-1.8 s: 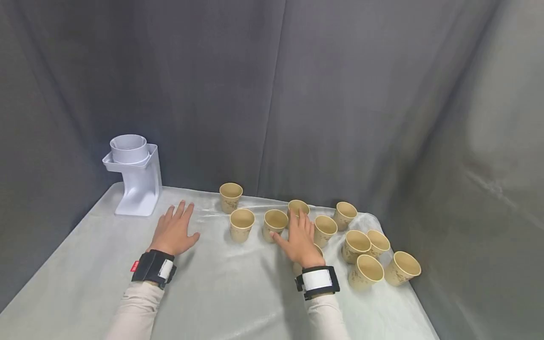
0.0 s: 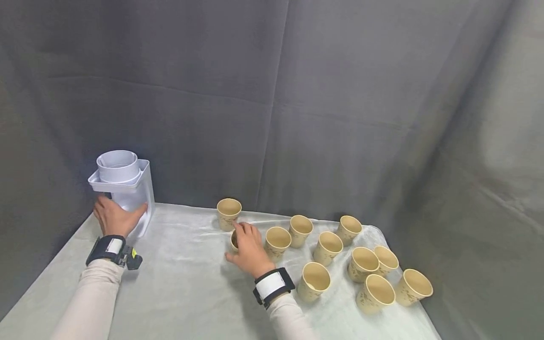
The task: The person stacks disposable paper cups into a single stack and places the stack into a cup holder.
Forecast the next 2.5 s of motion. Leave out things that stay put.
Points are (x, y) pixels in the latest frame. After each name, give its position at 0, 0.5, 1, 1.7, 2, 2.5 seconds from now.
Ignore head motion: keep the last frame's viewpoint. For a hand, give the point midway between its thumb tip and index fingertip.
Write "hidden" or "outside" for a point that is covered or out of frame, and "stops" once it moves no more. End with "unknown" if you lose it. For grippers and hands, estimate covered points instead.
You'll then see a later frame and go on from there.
tan paper cup: (235, 244) (236, 246) (235, 247) (236, 248) (236, 249) (238, 255)
right hand: (234, 234) (235, 239) (236, 240) (236, 241) (236, 241) (235, 247)

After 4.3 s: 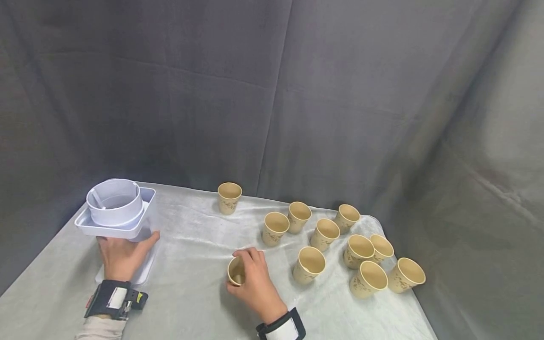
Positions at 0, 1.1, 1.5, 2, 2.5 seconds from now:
left hand: (152, 217) (178, 261) (226, 264) (248, 265) (250, 265)
right hand: (234, 264) (240, 253) (250, 228) (242, 209) (234, 198)

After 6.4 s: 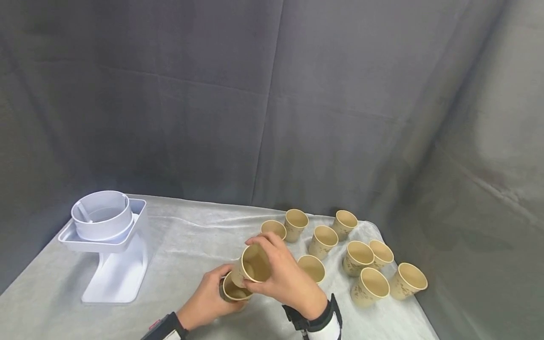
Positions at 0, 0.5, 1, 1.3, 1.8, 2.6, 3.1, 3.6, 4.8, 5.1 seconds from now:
tan paper cup: (251, 265) (244, 274) (240, 277) (239, 276) (235, 280) (236, 282) (240, 283) stops
right hand: (247, 257) (241, 267) (239, 266) (237, 268) (237, 277) (237, 279) (274, 249) (297, 251) (301, 260) (306, 248)

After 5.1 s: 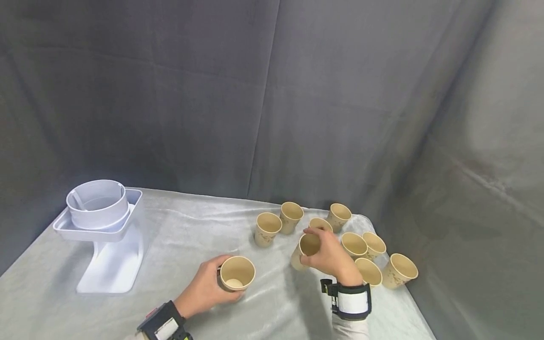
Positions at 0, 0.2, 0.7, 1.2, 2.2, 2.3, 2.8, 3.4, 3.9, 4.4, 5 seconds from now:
tan paper cup: (306, 250) (309, 243) (302, 237) (273, 252) (256, 258) (255, 258) (248, 262) (241, 267) (236, 270) stops
right hand: (302, 239) (304, 232) (298, 226) (269, 240) (250, 245) (249, 246) (243, 249) (236, 259) (232, 264) (231, 267) (233, 256)

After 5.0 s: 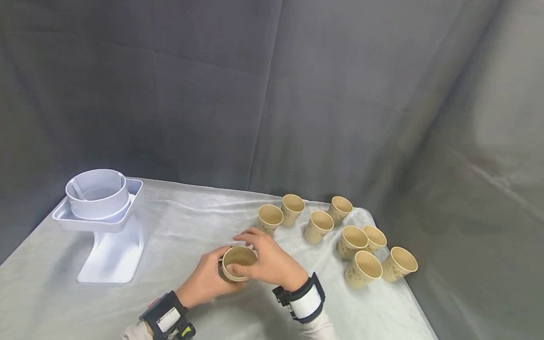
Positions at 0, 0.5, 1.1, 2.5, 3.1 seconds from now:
tan paper cup: (269, 220) (269, 220) (267, 221) (265, 217) (264, 230)
right hand: (234, 249) (260, 215) (263, 208) (262, 205) (264, 211)

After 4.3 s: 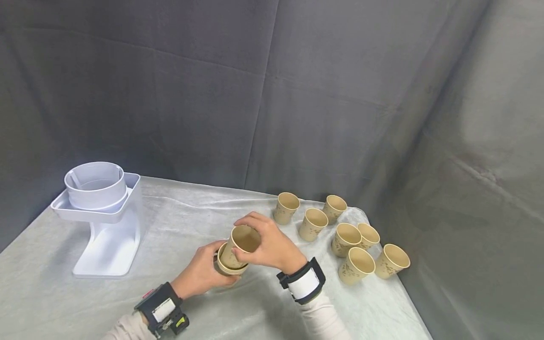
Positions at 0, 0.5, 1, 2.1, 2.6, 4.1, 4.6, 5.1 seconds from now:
tan paper cup: (241, 245) (236, 249) (233, 252) stops
right hand: (238, 235) (231, 243) (229, 248) (228, 251) (248, 217) (280, 198) (279, 200) (273, 204)

